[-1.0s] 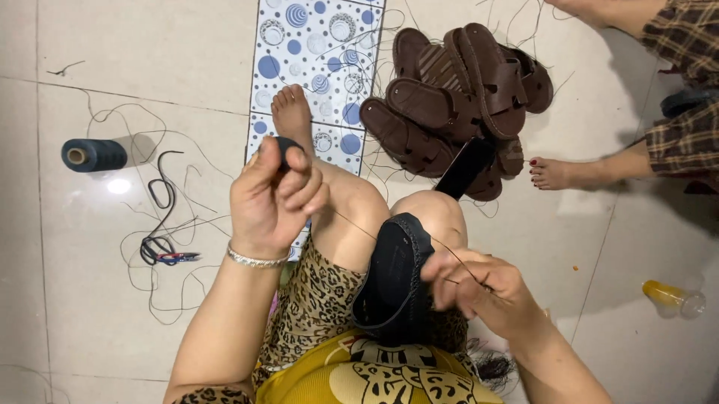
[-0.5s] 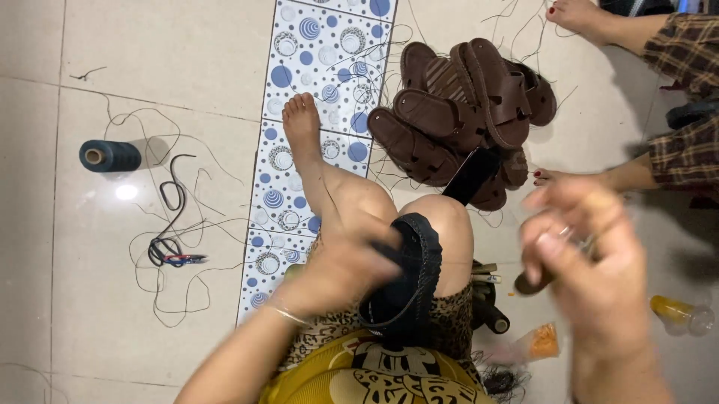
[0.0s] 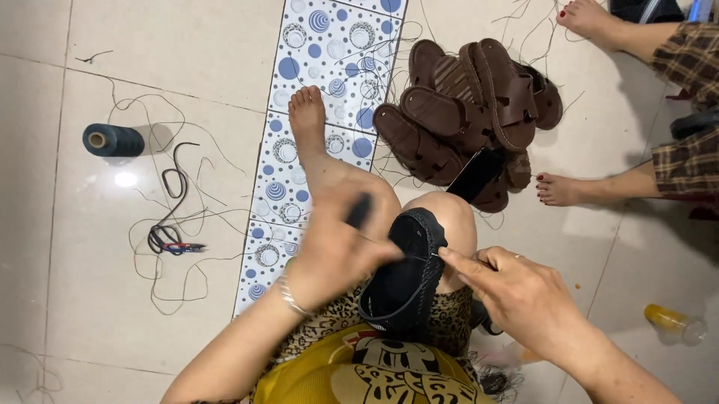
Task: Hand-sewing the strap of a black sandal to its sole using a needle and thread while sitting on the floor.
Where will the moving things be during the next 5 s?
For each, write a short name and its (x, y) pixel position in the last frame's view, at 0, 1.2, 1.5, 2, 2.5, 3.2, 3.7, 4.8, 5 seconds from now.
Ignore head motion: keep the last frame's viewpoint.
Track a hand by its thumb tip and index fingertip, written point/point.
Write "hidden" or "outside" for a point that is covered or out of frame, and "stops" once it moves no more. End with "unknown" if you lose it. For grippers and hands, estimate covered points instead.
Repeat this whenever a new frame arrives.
black sandal: (404, 272) (407, 277) (408, 277) (405, 285) (411, 284) (403, 287) (410, 284) (403, 282) (411, 280)
sewing awl needle with handle: (456, 263) (561, 288) (501, 297) (482, 293) (489, 296) (499, 301) (515, 270) (423, 255) (449, 261)
dark sewing thread: (413, 257) (458, 264) (461, 255) (474, 275) (416, 268) (374, 236) (341, 216) (408, 242) (340, 237)
left hand: (381, 228)/(363, 190) (401, 251)/(402, 242) (401, 241)/(402, 233) (397, 231)/(377, 248) (405, 299)/(421, 288) (298, 162)/(330, 181) (402, 274)/(397, 270) (427, 286)/(413, 219) (408, 290)/(405, 287)
right hand: (478, 281)/(445, 255) (531, 282)/(510, 248) (496, 266)/(491, 277) (461, 294)/(461, 310) (439, 268)/(439, 264) (466, 296)/(452, 296) (484, 284)/(486, 245) (440, 264)/(444, 255) (453, 272)/(454, 249)

